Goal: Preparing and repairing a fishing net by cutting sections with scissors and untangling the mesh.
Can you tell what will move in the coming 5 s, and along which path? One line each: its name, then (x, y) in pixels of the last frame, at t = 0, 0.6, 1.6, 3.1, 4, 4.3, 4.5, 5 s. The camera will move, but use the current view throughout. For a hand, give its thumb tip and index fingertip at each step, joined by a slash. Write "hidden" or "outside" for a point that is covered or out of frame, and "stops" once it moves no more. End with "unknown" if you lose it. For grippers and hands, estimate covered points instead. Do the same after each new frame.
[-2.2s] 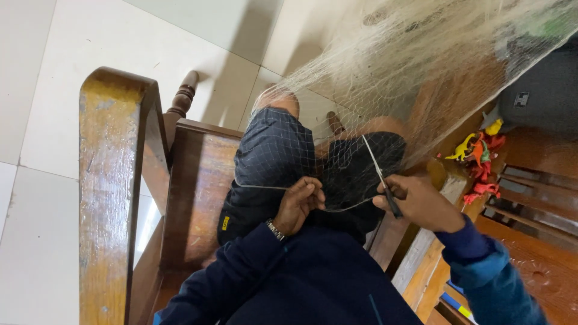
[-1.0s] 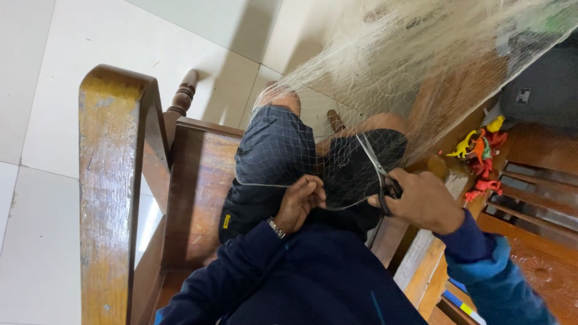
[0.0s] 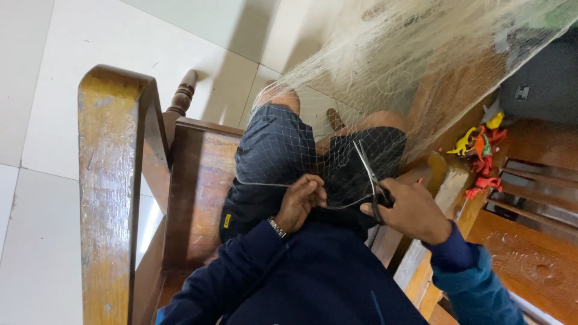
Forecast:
black-handled scissors: (372, 180) (384, 217) (386, 185) (379, 171) (369, 226) (409, 194) (378, 173) (358, 211)
left hand: (313, 182)/(321, 183) (314, 181)/(322, 183) (318, 182)/(324, 185) (318, 183)/(325, 186) (308, 180)/(315, 186) (310, 184)/(315, 190) (307, 184)/(312, 189) (302, 181)/(308, 185)
right hand: (363, 209)/(382, 202) (386, 237)/(378, 227) (376, 202)/(384, 202) (372, 196)/(385, 193) (379, 250)/(355, 235) (372, 201)/(391, 183) (354, 195)/(364, 175) (334, 223)/(350, 201)

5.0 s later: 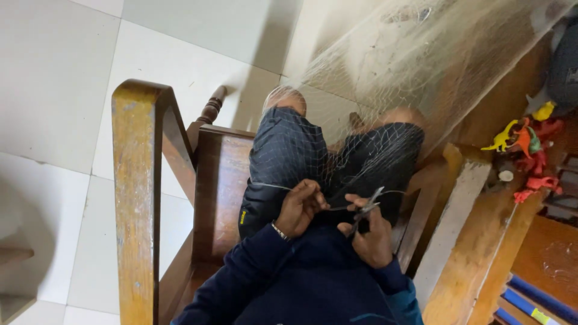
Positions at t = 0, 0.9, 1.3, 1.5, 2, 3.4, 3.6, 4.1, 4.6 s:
black-handled scissors: (363, 210) (348, 227) (371, 215) (392, 212) (415, 194) (426, 201) (429, 202) (434, 205) (436, 203)
left hand: (311, 183)/(317, 186) (321, 173)/(327, 159) (357, 177)/(359, 177) (353, 184)/(355, 184) (351, 186)/(352, 186) (364, 184)/(371, 175) (355, 182)/(362, 182) (346, 182)/(353, 188) (348, 192)/(356, 196)
right hand: (339, 222)/(354, 200) (339, 249)/(349, 218) (347, 234)/(359, 210) (360, 229)/(378, 202) (386, 218)/(396, 185) (397, 219)/(410, 193) (398, 222)/(410, 192) (405, 225)/(415, 192) (408, 223)/(416, 190)

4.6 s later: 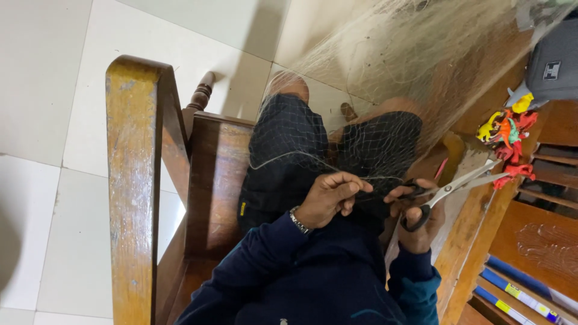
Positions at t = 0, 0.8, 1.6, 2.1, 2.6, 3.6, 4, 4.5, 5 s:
black-handled scissors: (443, 192) (381, 225) (370, 209) (362, 195) (370, 198) (375, 216) (371, 209) (375, 201) (373, 203)
pale mesh fishing net: (401, 74) (395, 72) (401, 73) (402, 76) (401, 75) (397, 72) (395, 76) (389, 77) (385, 74)
left hand: (353, 183)/(361, 188) (346, 178)/(351, 179) (347, 178)/(351, 177) (344, 178)/(349, 175) (341, 170)/(345, 174) (339, 169)/(342, 173) (340, 171)/(344, 174) (335, 167)/(340, 170) (335, 168)/(339, 173)
right hand: (416, 213)/(421, 180) (386, 256)/(373, 237) (364, 236)/(369, 208) (359, 228)/(372, 203) (364, 230)/(375, 211) (380, 249)/(366, 231) (369, 238)/(368, 222) (378, 229)/(373, 218) (375, 233)/(374, 220)

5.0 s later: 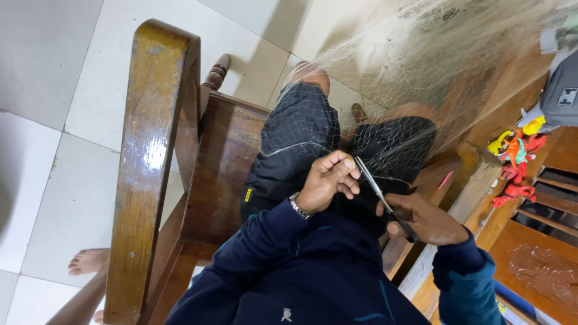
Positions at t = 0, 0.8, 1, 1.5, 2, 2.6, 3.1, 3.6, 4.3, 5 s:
black-handled scissors: (384, 200) (391, 197) (434, 186) (409, 192) (431, 223) (432, 225) (433, 220) (434, 214) (432, 202) (454, 214)
pale mesh fishing net: (412, 72) (413, 73) (420, 77) (428, 81) (438, 92) (440, 93) (443, 87) (437, 89) (433, 83) (432, 79)
left hand: (349, 162)/(353, 168) (343, 158)/(347, 163) (340, 154)/(345, 160) (349, 142)/(349, 150) (379, 178)/(379, 174) (387, 175)/(401, 162) (371, 180)/(373, 183) (363, 185)/(370, 174) (359, 184)/(358, 190) (371, 188)/(370, 194)
right hand: (385, 229)/(382, 218) (389, 232)/(385, 214) (415, 214)/(412, 174) (385, 221)/(384, 178) (403, 249)/(405, 209) (407, 252)/(404, 211) (411, 245)/(404, 208) (408, 240)/(407, 204) (404, 229)/(404, 192) (425, 219)/(439, 197)

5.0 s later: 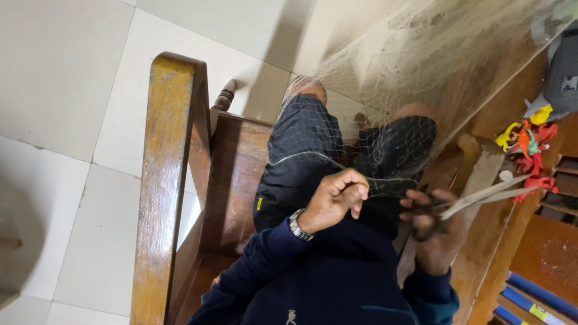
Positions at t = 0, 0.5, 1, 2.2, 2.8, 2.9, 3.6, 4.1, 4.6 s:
black-handled scissors: (452, 207) (429, 254) (367, 224) (360, 203) (414, 103) (398, 101) (441, 121) (437, 100) (432, 99)
pale mesh fishing net: (410, 78) (415, 76) (411, 76) (420, 75) (427, 33) (422, 27) (432, 31) (439, 26) (435, 21)
left hand: (365, 187)/(365, 194) (352, 165)/(355, 171) (344, 169)/(346, 174) (337, 165)/(339, 169) (359, 111)/(355, 117) (361, 110)/(359, 117) (396, 115)/(393, 122) (393, 97)/(390, 98) (375, 101)/(376, 105)
right hand: (422, 214)/(435, 191) (420, 251)/(412, 223) (370, 251)/(354, 230) (347, 235)/(359, 214) (378, 127)/(394, 98) (371, 125)/(381, 96) (398, 150)/(413, 127) (394, 128)/(409, 105) (394, 127)/(407, 104)

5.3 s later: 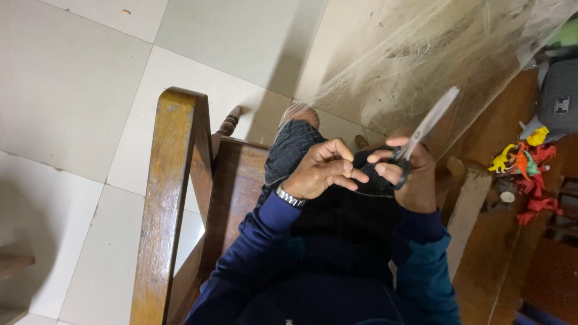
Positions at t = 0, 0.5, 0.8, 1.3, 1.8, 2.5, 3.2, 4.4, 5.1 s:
black-handled scissors: (413, 142) (376, 236) (359, 236) (346, 217) (347, 214) (347, 233) (467, 213) (507, 242) (511, 247)
pale mesh fishing net: (410, 77) (403, 97) (405, 104) (404, 105) (403, 106) (402, 106) (405, 108) (415, 106) (418, 109)
left hand: (349, 163)/(350, 162) (335, 175)/(337, 165) (337, 179)/(337, 165) (335, 180)/(335, 168) (335, 183)/(335, 170) (332, 181)/(333, 169) (386, 250)/(390, 244) (367, 201)/(375, 196) (401, 175)/(395, 170)
right hand: (376, 164)/(386, 142) (393, 263)/(365, 242) (364, 260)/(346, 248) (335, 248)/(338, 233) (334, 246)/(341, 230) (336, 266)/(344, 243) (448, 240)/(441, 194) (486, 262)/(475, 228) (486, 266)/(476, 231)

